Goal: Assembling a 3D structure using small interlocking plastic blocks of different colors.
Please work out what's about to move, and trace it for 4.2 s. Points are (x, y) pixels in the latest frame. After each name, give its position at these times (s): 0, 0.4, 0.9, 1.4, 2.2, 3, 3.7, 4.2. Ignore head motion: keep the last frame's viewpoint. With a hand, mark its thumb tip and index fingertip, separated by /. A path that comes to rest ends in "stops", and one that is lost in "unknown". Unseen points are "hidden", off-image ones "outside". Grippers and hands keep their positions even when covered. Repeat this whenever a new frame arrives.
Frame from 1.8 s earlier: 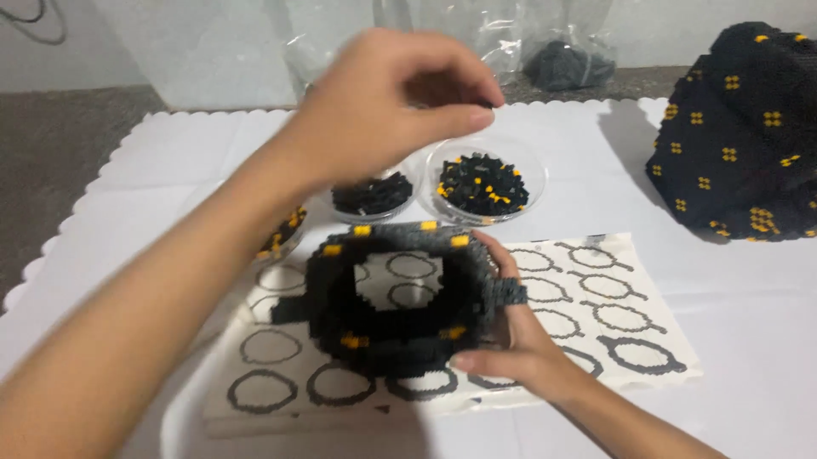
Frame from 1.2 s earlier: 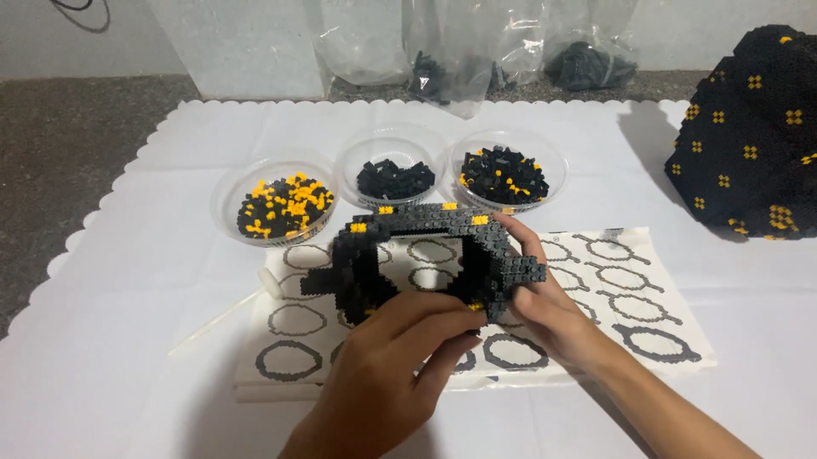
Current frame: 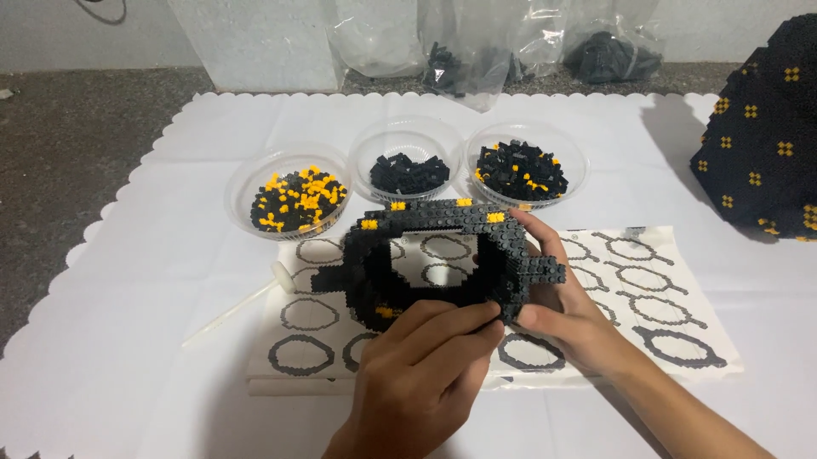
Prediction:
left hand: (486, 332)/(495, 333) (485, 329)/(501, 332) (486, 338)/(500, 337) (497, 337)/(494, 345) (496, 328)/(492, 341) (488, 342)/(502, 326) (490, 344)/(502, 323) (484, 360)/(501, 325)
right hand: (521, 313)/(508, 211) (520, 312)/(508, 211) (516, 317)/(512, 211) (499, 322)/(515, 214) (511, 323)/(517, 214) (516, 322)/(517, 212) (502, 339)/(510, 211) (484, 327)/(510, 212)

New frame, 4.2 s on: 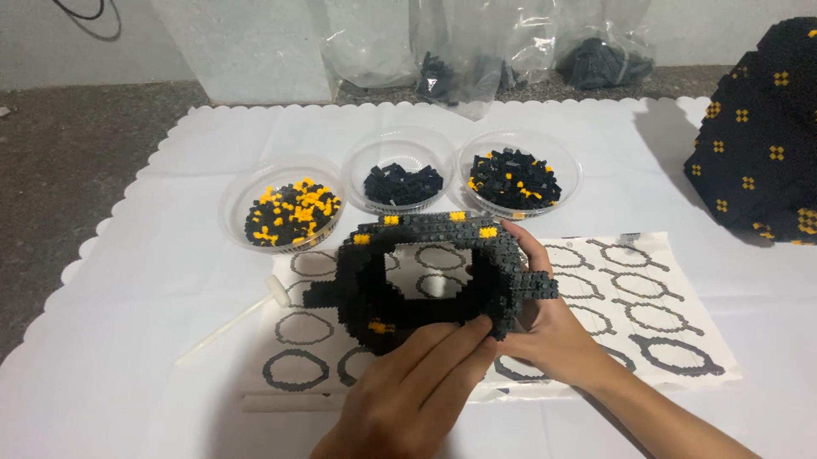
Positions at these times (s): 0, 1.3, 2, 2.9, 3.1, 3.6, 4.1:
left hand: (472, 377)/(489, 340) (494, 370)/(495, 348) (516, 396)/(507, 341) (486, 367)/(505, 345) (500, 365)/(501, 348) (495, 374)/(500, 353) (243, 341)/(277, 333)

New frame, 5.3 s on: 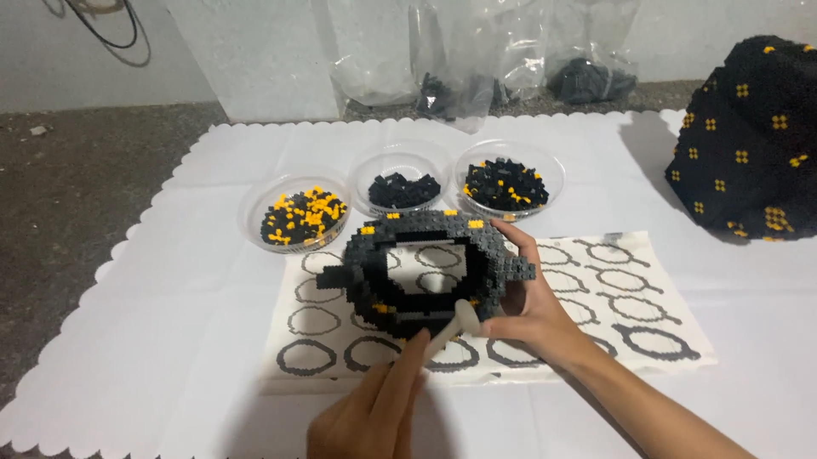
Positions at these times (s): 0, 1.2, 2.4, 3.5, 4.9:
small white plastic mallet: (440, 339) (460, 350) (265, 307) (265, 328) (265, 328)
left hand: (415, 370)/(420, 334) (421, 362)/(434, 337) (252, 327)/(261, 305) (351, 315)/(338, 245) (369, 318)/(343, 249)

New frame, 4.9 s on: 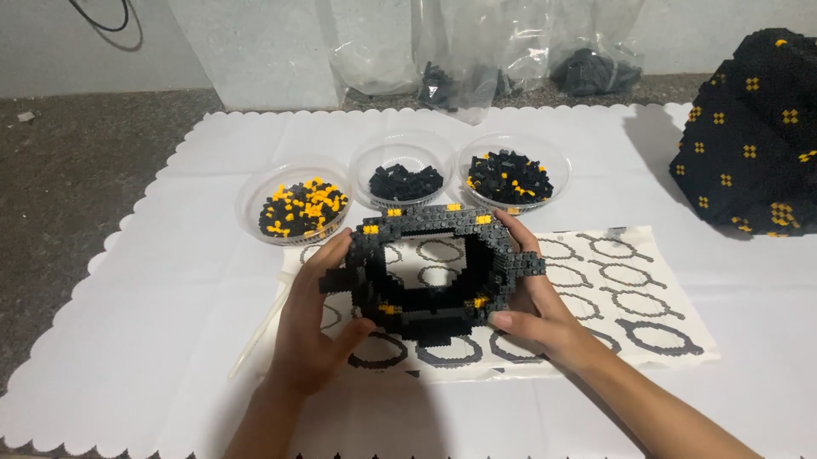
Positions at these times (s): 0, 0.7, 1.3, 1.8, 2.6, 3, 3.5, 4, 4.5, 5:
small black block: hidden hidden hidden hidden hidden hidden hidden hidden (501, 128) (479, 306)
left hand: (371, 316)/(345, 245) (369, 320)/(346, 245) (374, 322)/(347, 246) (373, 325)/(346, 246) (471, 157)/(480, 163) (482, 182)/(492, 179) (481, 166)/(495, 171) (472, 174)/(484, 186) (502, 135)/(507, 139) (472, 310)/(472, 295)
right hand: (494, 315)/(497, 211) (498, 315)/(498, 214) (486, 321)/(497, 217) (487, 322)/(496, 217) (497, 325)/(504, 221) (491, 298)/(498, 199) (437, 251)/(452, 169) (492, 308)/(498, 213) (499, 305)/(500, 208) (511, 289)/(498, 217)

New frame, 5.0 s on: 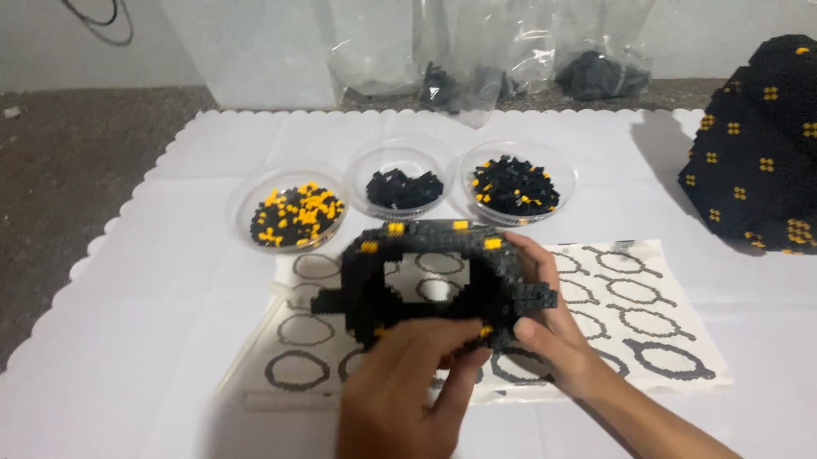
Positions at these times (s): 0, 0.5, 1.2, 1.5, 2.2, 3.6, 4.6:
left hand: (478, 346)/(477, 328) (484, 356)/(476, 342) (477, 360)/(483, 362) (477, 358)/(480, 363) (479, 360)/(480, 370) (479, 357)/(480, 370) (486, 346)/(489, 364)

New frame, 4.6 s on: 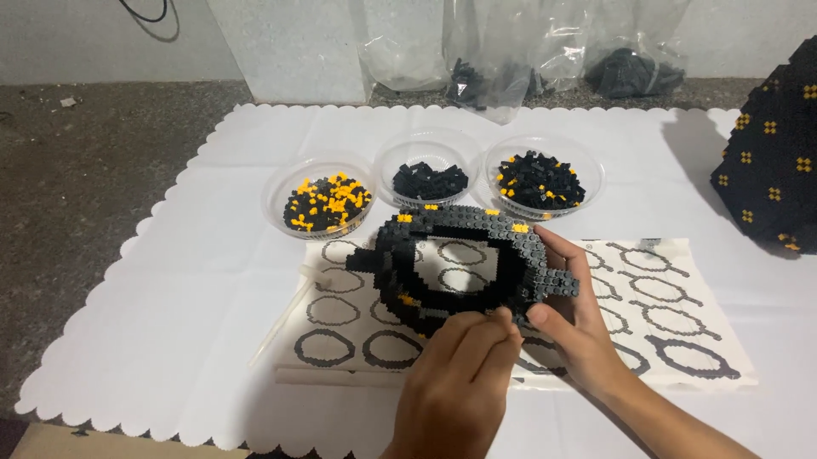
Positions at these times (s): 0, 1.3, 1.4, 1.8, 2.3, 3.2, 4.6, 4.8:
small white plastic mallet: (283, 316) (419, 357) (461, 359) (463, 352) (467, 342) (469, 333) (461, 316) (464, 316)
left hand: (508, 322)/(510, 339) (372, 370)/(380, 309) (415, 391)/(433, 365) (416, 380)/(438, 351) (418, 364)/(440, 338) (415, 350)/(445, 322) (407, 325)/(437, 308) (408, 329)/(442, 311)
right hand: (533, 305)/(535, 230) (496, 348)/(532, 225) (490, 339)/(532, 224) (491, 324)/(531, 223) (496, 326)/(530, 223) (490, 325)/(530, 224) (496, 312)/(523, 220) (500, 311)/(522, 220)

